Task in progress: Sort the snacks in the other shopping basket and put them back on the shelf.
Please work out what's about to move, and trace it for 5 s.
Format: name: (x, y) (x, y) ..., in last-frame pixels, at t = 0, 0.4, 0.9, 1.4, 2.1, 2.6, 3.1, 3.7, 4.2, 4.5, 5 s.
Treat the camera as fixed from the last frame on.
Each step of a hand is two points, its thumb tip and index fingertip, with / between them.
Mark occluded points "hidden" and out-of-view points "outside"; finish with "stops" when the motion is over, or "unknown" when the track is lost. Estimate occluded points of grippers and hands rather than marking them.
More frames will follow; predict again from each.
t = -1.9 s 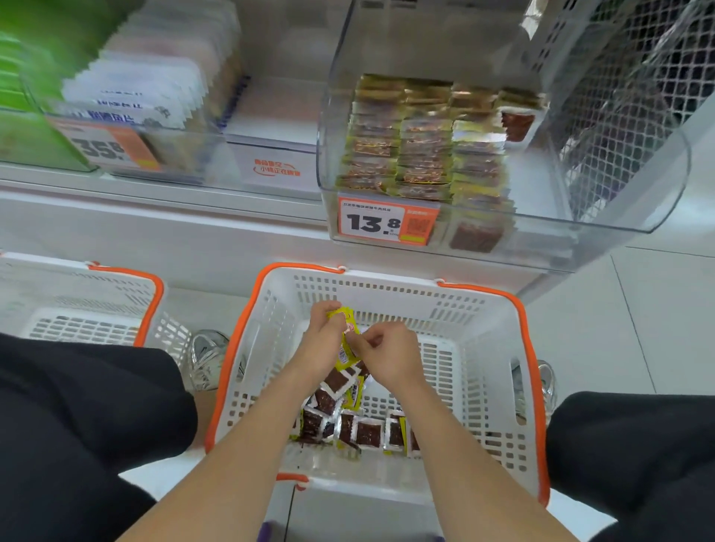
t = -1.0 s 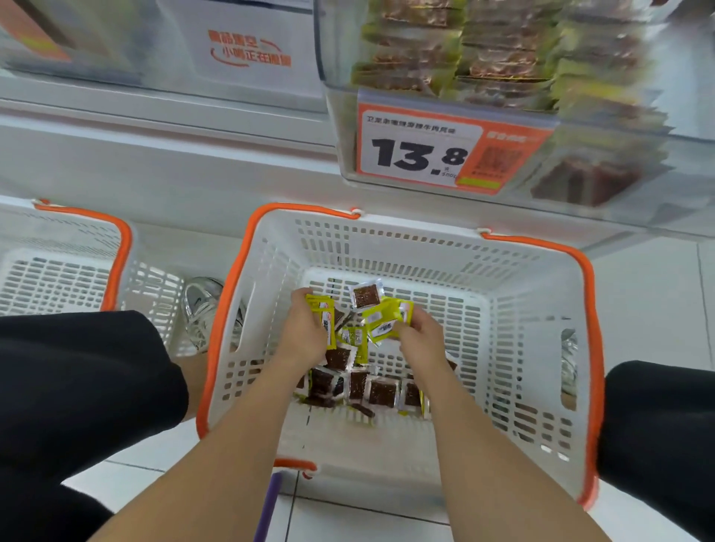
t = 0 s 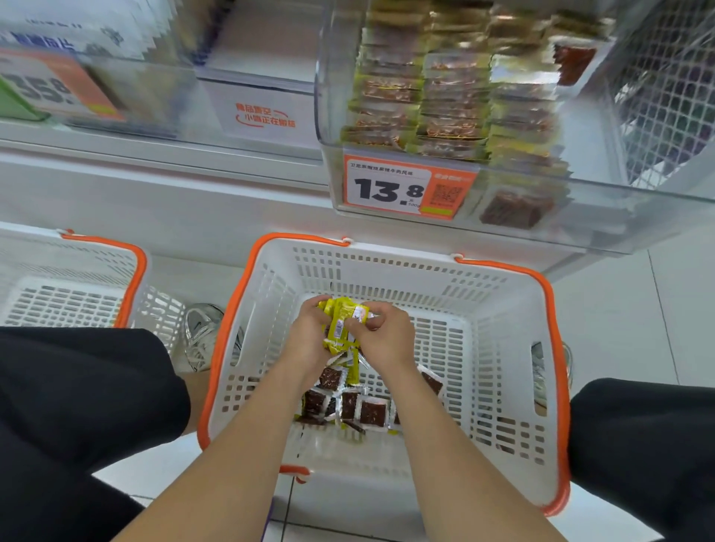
bunch of yellow snack packets: (343, 323) (322, 333) (307, 334) (341, 316) (374, 296) (384, 264) (572, 119) (613, 47) (578, 78) (567, 76) (574, 83)
left hand: (329, 326)/(335, 300) (308, 342)/(311, 310) (301, 353)/(295, 313) (316, 326)/(320, 311) (340, 293)/(362, 271) (399, 234)/(399, 207) (608, 23)/(658, 83) (563, 134)/(535, 100) (558, 136)/(539, 106) (557, 124)/(549, 66) (564, 119)/(557, 49)
right hand: (349, 320)/(356, 314) (361, 342)/(355, 327) (356, 363)/(336, 339) (364, 313)/(355, 315) (390, 293)/(389, 277) (391, 300)/(411, 176) (606, 183)/outside (616, 85)/(657, 36) (565, 104)/(609, 52) (553, 113)/(623, 40) (582, 83)/(593, 76)

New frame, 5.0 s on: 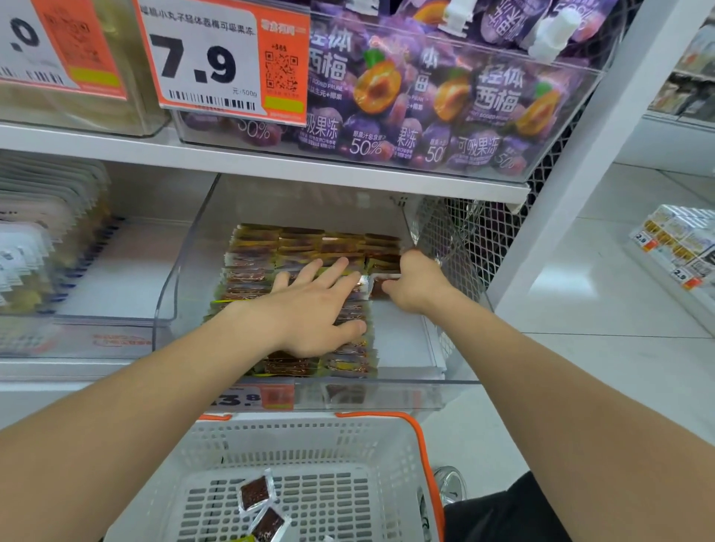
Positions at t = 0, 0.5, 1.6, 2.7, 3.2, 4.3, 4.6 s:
left hand: (367, 320)/(360, 268) (365, 322)/(349, 269) (368, 318)/(351, 261) (365, 302)/(344, 250) (339, 318)/(339, 296) outside outside
right hand: (388, 281)/(396, 274) (384, 296)/(365, 241) (400, 302)/(371, 242) (394, 279)/(392, 269) (383, 294)/(412, 253) outside outside

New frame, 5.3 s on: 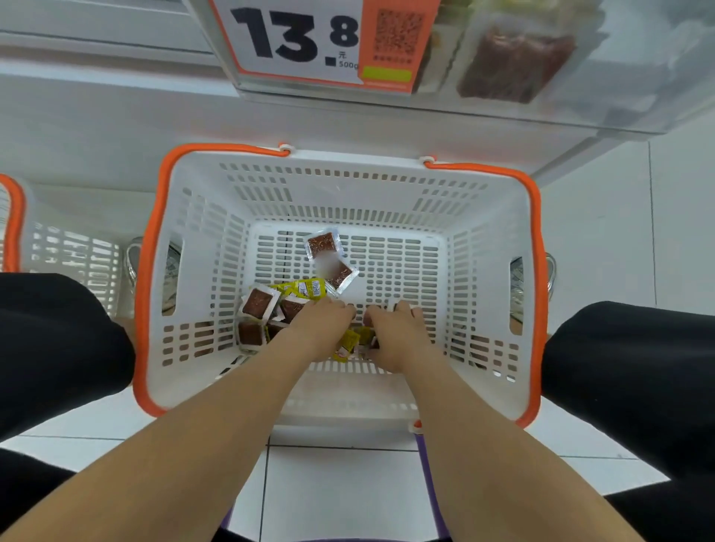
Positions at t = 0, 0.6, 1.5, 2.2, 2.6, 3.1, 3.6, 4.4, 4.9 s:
bunch of yellow snack packets: (356, 340) (343, 290) (302, 234) (359, 148) (405, 119) (603, 31) (456, 121) outside (475, 1)
left hand: (334, 336)/(344, 324) (354, 299)/(353, 273) (296, 229)/(333, 162) (340, 121)/(351, 52) (344, 161)/(325, 85) (315, 147)/(346, 131) (347, 134)/outside outside (409, 13)/outside
right hand: (373, 348)/(372, 330) (375, 249)/(373, 264) (335, 243)/(359, 192) (400, 140)/(384, 134) (432, 88)/(404, 74) outside (453, 83)/(428, 44) (444, 53)/outside unknown

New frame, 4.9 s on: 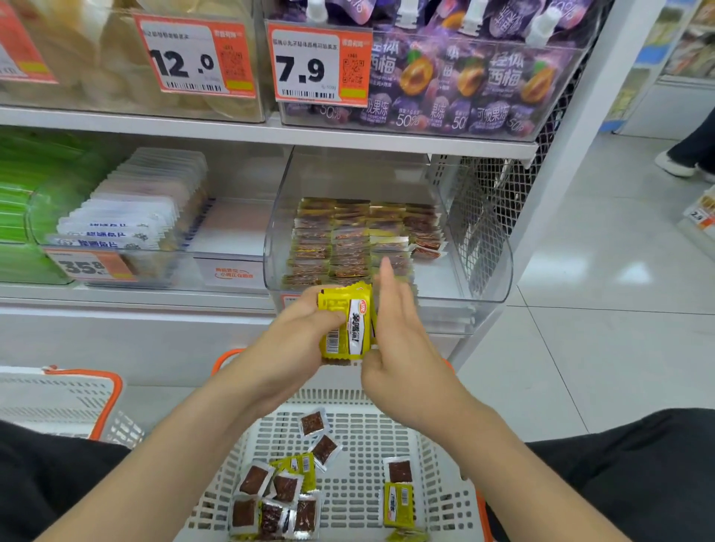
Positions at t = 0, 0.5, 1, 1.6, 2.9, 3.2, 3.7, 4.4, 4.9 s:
bunch of yellow snack packets: (345, 323) (370, 302) (430, 266) (418, 250) hidden hidden hidden hidden hidden
left hand: (340, 316)/(358, 296) (353, 242)/(385, 301) (411, 267)/(404, 249) (407, 261)/(401, 223) (362, 305)/(358, 309) (329, 450)/(317, 460) (299, 515)/(319, 484) (290, 514)/(306, 505) (324, 469)/(325, 455)
right hand: (376, 355)/(374, 263) (378, 316)/(370, 283) (452, 265)/(442, 261) (415, 257)/(419, 235) (391, 274)/(393, 279) (382, 426)/(387, 433) (401, 503)/(386, 477) (390, 534)/(388, 491) (359, 503)/(361, 491)

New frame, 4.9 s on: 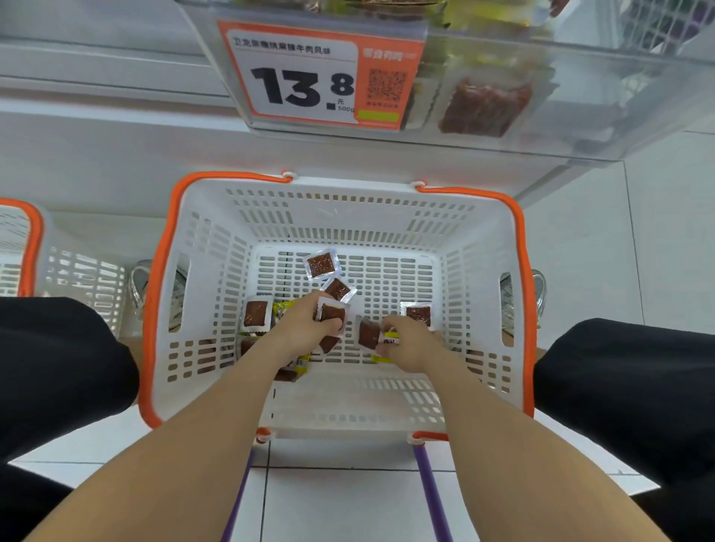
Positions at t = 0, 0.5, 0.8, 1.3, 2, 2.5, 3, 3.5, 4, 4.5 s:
bunch of yellow and brown snack packets: (352, 327) (354, 316) (331, 284) (263, 237) (338, 176) (343, 141) (351, 89) (341, 108) (285, 163) (342, 156)
left hand: (338, 318)/(339, 304) (353, 319)/(353, 296) (314, 285)/(321, 267) (257, 254)/(313, 187) (359, 231)/(333, 62) (352, 180)/outside (268, 29)/(225, 37) (313, 140)/(339, 54) (263, 139)/(327, 52) (292, 161)/(357, 76)
right hand: (376, 347)/(378, 337) (358, 328)/(359, 305) (352, 279)/(373, 262) (326, 255)/(266, 163) (413, 118)/(378, 111) (440, 79)/(422, 43) (424, 80)/(367, 102) (340, 121)/outside (353, 146)/(367, 5) (473, 59)/(460, 4)

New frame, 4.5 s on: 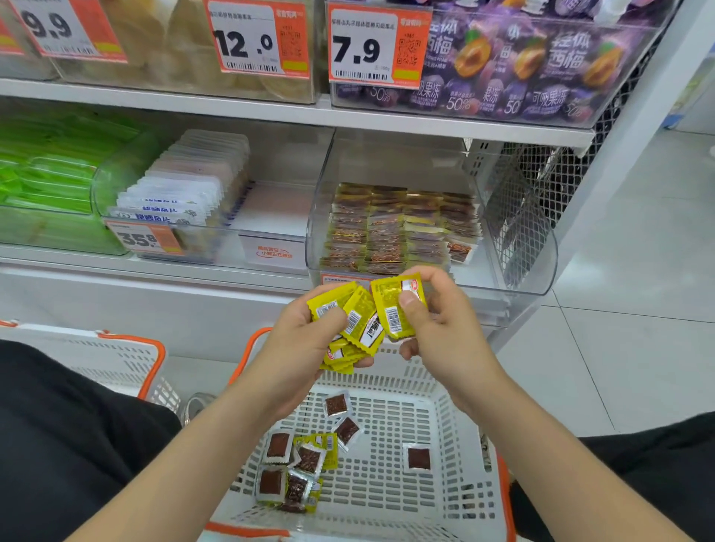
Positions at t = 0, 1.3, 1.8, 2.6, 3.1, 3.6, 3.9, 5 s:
bunch of yellow and brown snack packets: (362, 320) (374, 318) (358, 345) (338, 318) (368, 298) (375, 298) (371, 322) (430, 262)
left hand: (344, 321)/(368, 296) (364, 319)/(357, 295) (356, 340)/(363, 317) (334, 299)/(340, 304) (343, 294)/(340, 295) (340, 324)/(355, 288) (353, 308)/(362, 289) (394, 232)/(425, 263)
right hand: (404, 292)/(397, 281) (393, 302)/(379, 300) (391, 352)/(378, 339) (375, 343)/(355, 294) (393, 290)/(380, 285) (388, 292)/(384, 273) (373, 334)/(365, 285) (436, 287)/(432, 248)

